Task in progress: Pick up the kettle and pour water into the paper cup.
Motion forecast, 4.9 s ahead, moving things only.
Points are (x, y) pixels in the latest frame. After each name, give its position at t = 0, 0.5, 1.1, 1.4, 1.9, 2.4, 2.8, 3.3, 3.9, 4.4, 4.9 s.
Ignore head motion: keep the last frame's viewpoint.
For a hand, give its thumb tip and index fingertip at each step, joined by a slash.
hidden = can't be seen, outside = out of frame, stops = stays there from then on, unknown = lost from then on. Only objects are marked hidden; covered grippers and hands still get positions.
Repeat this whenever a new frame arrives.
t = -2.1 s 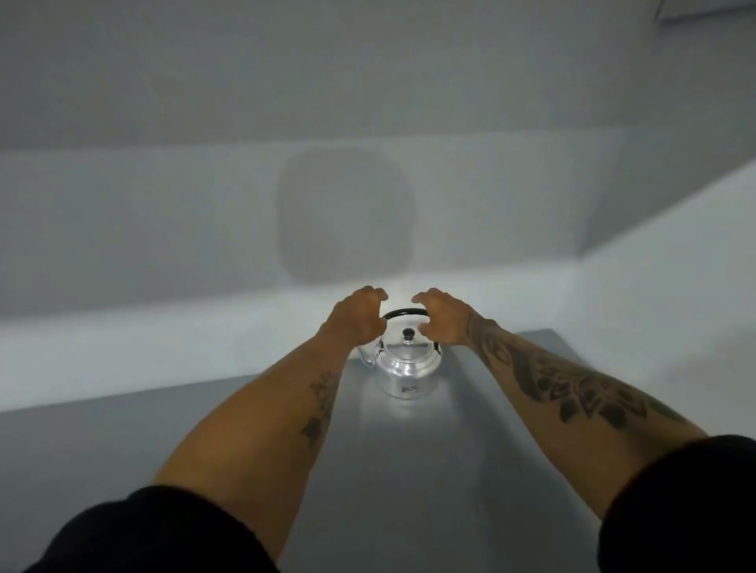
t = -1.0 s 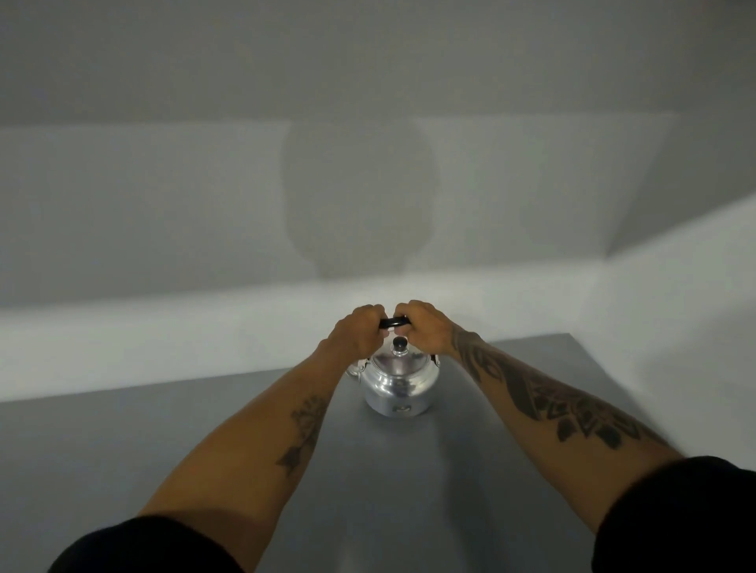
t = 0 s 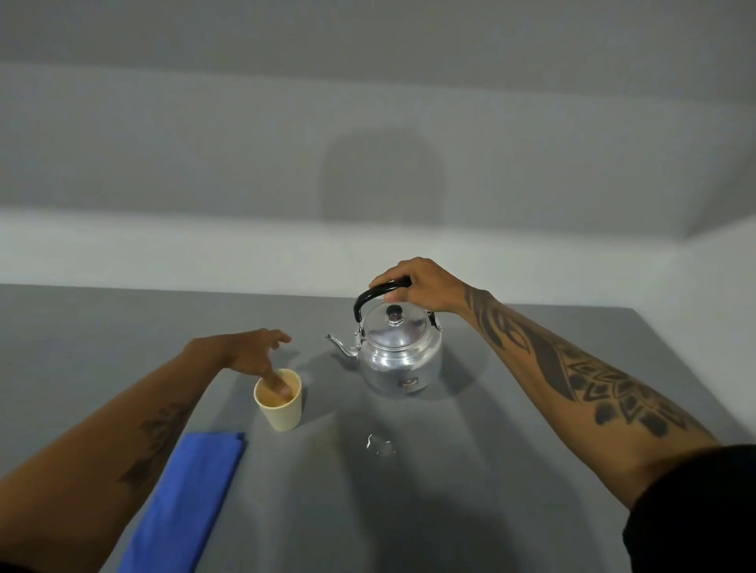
silver kettle with black handle: (399, 353) (365, 378) (368, 382) (370, 377) (374, 374) (378, 372) (381, 370) (385, 370) (378, 382) (392, 365) (456, 341)
left hand: (291, 394)/(290, 343) (289, 425)/(277, 382) (286, 426)/(277, 393) (286, 426)/(277, 393) (286, 426)/(278, 388) (285, 426)/(277, 385) (287, 425)/(277, 386) (286, 426)/(276, 387) (280, 429)/(269, 371) (382, 318)/(383, 296) (450, 288)/(454, 281)
right hand: (387, 298)/(374, 287) (335, 326)/(318, 318) (327, 333)/(311, 327) (326, 330)/(311, 323) (327, 328)/(313, 321) (329, 326)/(315, 320) (329, 323)/(315, 318) (331, 323)/(315, 318) (349, 327)/(339, 320) (388, 309)/(394, 302) (469, 286)/(466, 282)

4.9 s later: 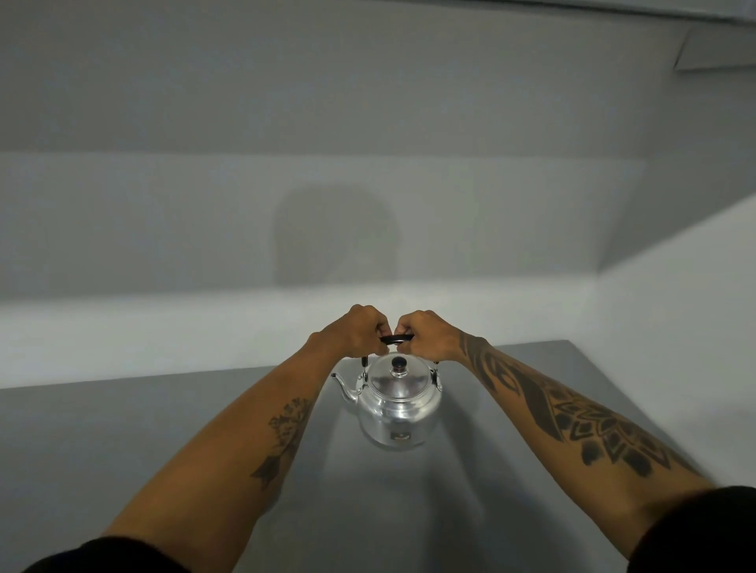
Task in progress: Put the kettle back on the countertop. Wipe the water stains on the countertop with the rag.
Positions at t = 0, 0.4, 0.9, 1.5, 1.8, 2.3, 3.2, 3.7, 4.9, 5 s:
silver kettle with black handle: (398, 405) (417, 379) (412, 369) (416, 367) (409, 368) stops
folded blue rag: outside outside outside outside outside outside outside outside (309, 547) outside
left hand: (383, 352)/(387, 344) (408, 334)/(409, 327) (406, 327)/(408, 322) (391, 323)/(387, 301) (318, 368)/(300, 328) (135, 534)/(106, 491) outside outside outside outside
right hand: (402, 347)/(400, 343) (422, 332)/(420, 328) (424, 326)/(420, 323) (422, 321)/(413, 311) (342, 335)/(335, 302) (106, 501)/(101, 459) outside (344, 529)/(348, 518) (284, 562)/(312, 526) outside/(267, 561)

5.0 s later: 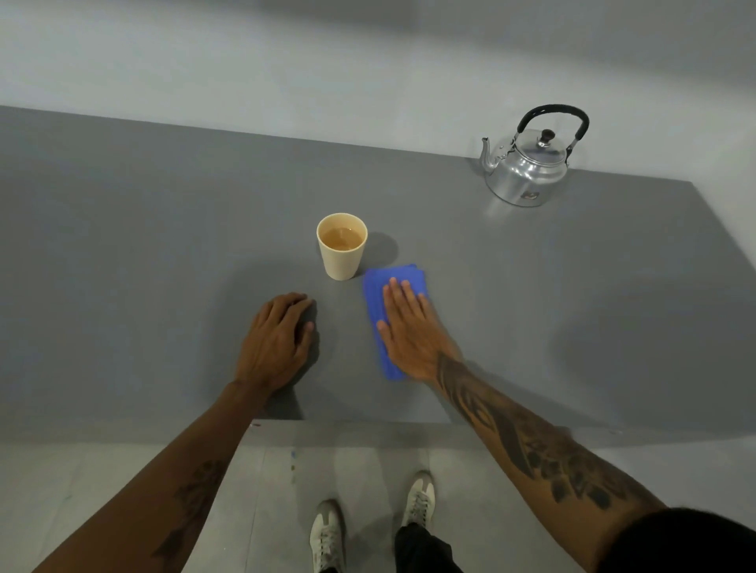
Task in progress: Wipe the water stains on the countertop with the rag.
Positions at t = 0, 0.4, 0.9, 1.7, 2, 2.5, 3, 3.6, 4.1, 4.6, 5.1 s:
folded blue rag: (396, 317) (401, 299) (346, 373) (391, 302) (476, 316) (472, 323) (467, 295) (478, 292) (477, 294) (454, 281) (278, 326)
left hand: (309, 324)/(306, 303) (310, 325)/(304, 303) (298, 333)/(300, 304) (299, 339)/(286, 298) (298, 335)/(288, 298) (298, 338)/(289, 298) (383, 332)/(381, 306) (481, 304)/(452, 285) (481, 306)/(447, 287) (452, 307)/(429, 299) (283, 366)/(254, 361)
right hand: (386, 324)/(395, 297) (389, 301)/(399, 278) (341, 389)/(335, 347) (372, 306)/(382, 278) (463, 318)/(467, 298) (459, 325)/(463, 303) (472, 266)/(479, 247) (469, 265)/(467, 245) (473, 262)/(475, 258) (458, 248)/(458, 243) (283, 279)/(282, 271)

